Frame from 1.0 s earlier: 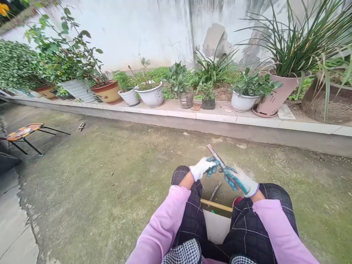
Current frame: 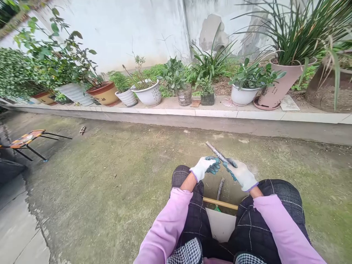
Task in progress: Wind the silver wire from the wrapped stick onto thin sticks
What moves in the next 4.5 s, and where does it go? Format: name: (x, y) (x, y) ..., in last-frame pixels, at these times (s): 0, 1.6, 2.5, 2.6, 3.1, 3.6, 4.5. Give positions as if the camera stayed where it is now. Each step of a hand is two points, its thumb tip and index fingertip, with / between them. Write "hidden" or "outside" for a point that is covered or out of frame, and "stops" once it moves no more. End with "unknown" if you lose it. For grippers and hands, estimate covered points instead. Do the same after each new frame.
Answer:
thick dark stick wrapped in silver wire: (221, 156) (229, 168) (222, 177) (222, 179) (228, 172) (222, 162) (220, 161)
left hand: (217, 162)/(219, 163) (220, 170)/(222, 171) (220, 172)/(218, 172) (220, 172)/(218, 172) (219, 173)/(221, 173) (221, 168)/(222, 169) (222, 163)/(221, 164)
right hand: (225, 164)/(222, 166) (228, 171)/(236, 174) (227, 184)/(232, 185) (228, 186)/(233, 186) (227, 177)/(236, 181) (225, 169)/(228, 171) (222, 171)/(225, 169)

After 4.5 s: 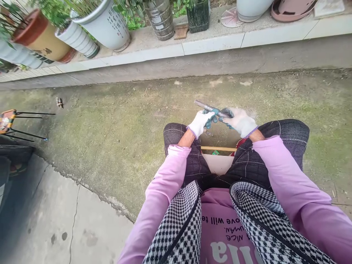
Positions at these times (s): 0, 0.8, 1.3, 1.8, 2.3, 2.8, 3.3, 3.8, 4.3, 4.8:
thick dark stick wrapped in silver wire: (215, 111) (220, 133) (223, 107) (220, 129) (222, 132) (223, 105) (233, 96) (223, 131) (221, 112) (225, 104)
thin light-brown stick wrapped in silver wire: hidden hidden (209, 135) (210, 134) (211, 132) (212, 131) (207, 131) (200, 136) (217, 132) (213, 133)
left hand: (218, 112)/(217, 114) (216, 122)/(214, 121) (219, 121)/(220, 117) (215, 119)/(213, 120) (210, 121)/(207, 123) (221, 121)/(223, 120) (220, 118)/(220, 121) (213, 121)/(213, 121) (219, 126)/(219, 124) (219, 119)/(218, 119)
right hand: (218, 121)/(221, 119) (225, 140)/(229, 137) (222, 114)/(225, 115) (226, 137)/(230, 134) (226, 137)/(234, 137) (219, 114)/(225, 115) (228, 106)/(232, 107) (229, 140)/(233, 137) (222, 121)/(226, 120) (220, 114)/(223, 112)

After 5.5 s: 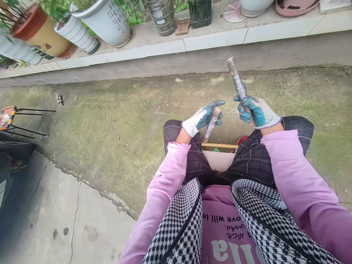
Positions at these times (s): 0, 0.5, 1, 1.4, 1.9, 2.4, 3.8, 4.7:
thick dark stick wrapped in silver wire: (240, 88) (240, 86) (246, 98) (268, 76) (304, 86) (293, 109) (299, 113) (298, 117)
thin light-brown stick wrapped in silver wire: (212, 125) (205, 106) (202, 107) (209, 118) (221, 122) (214, 128) (220, 122) (214, 127)
left hand: (223, 107)/(223, 105) (213, 95)/(211, 98) (195, 90)/(207, 98) (198, 103)/(213, 116) (215, 117)/(228, 122) (199, 114)/(227, 124) (220, 122)/(217, 109) (215, 120)/(214, 105)
right hand: (234, 98)/(235, 101) (234, 103)/(234, 102) (250, 112)/(238, 115) (245, 110)/(235, 105) (242, 108)/(242, 109) (228, 125)/(232, 125) (230, 126)/(242, 132) (227, 127)/(241, 137)

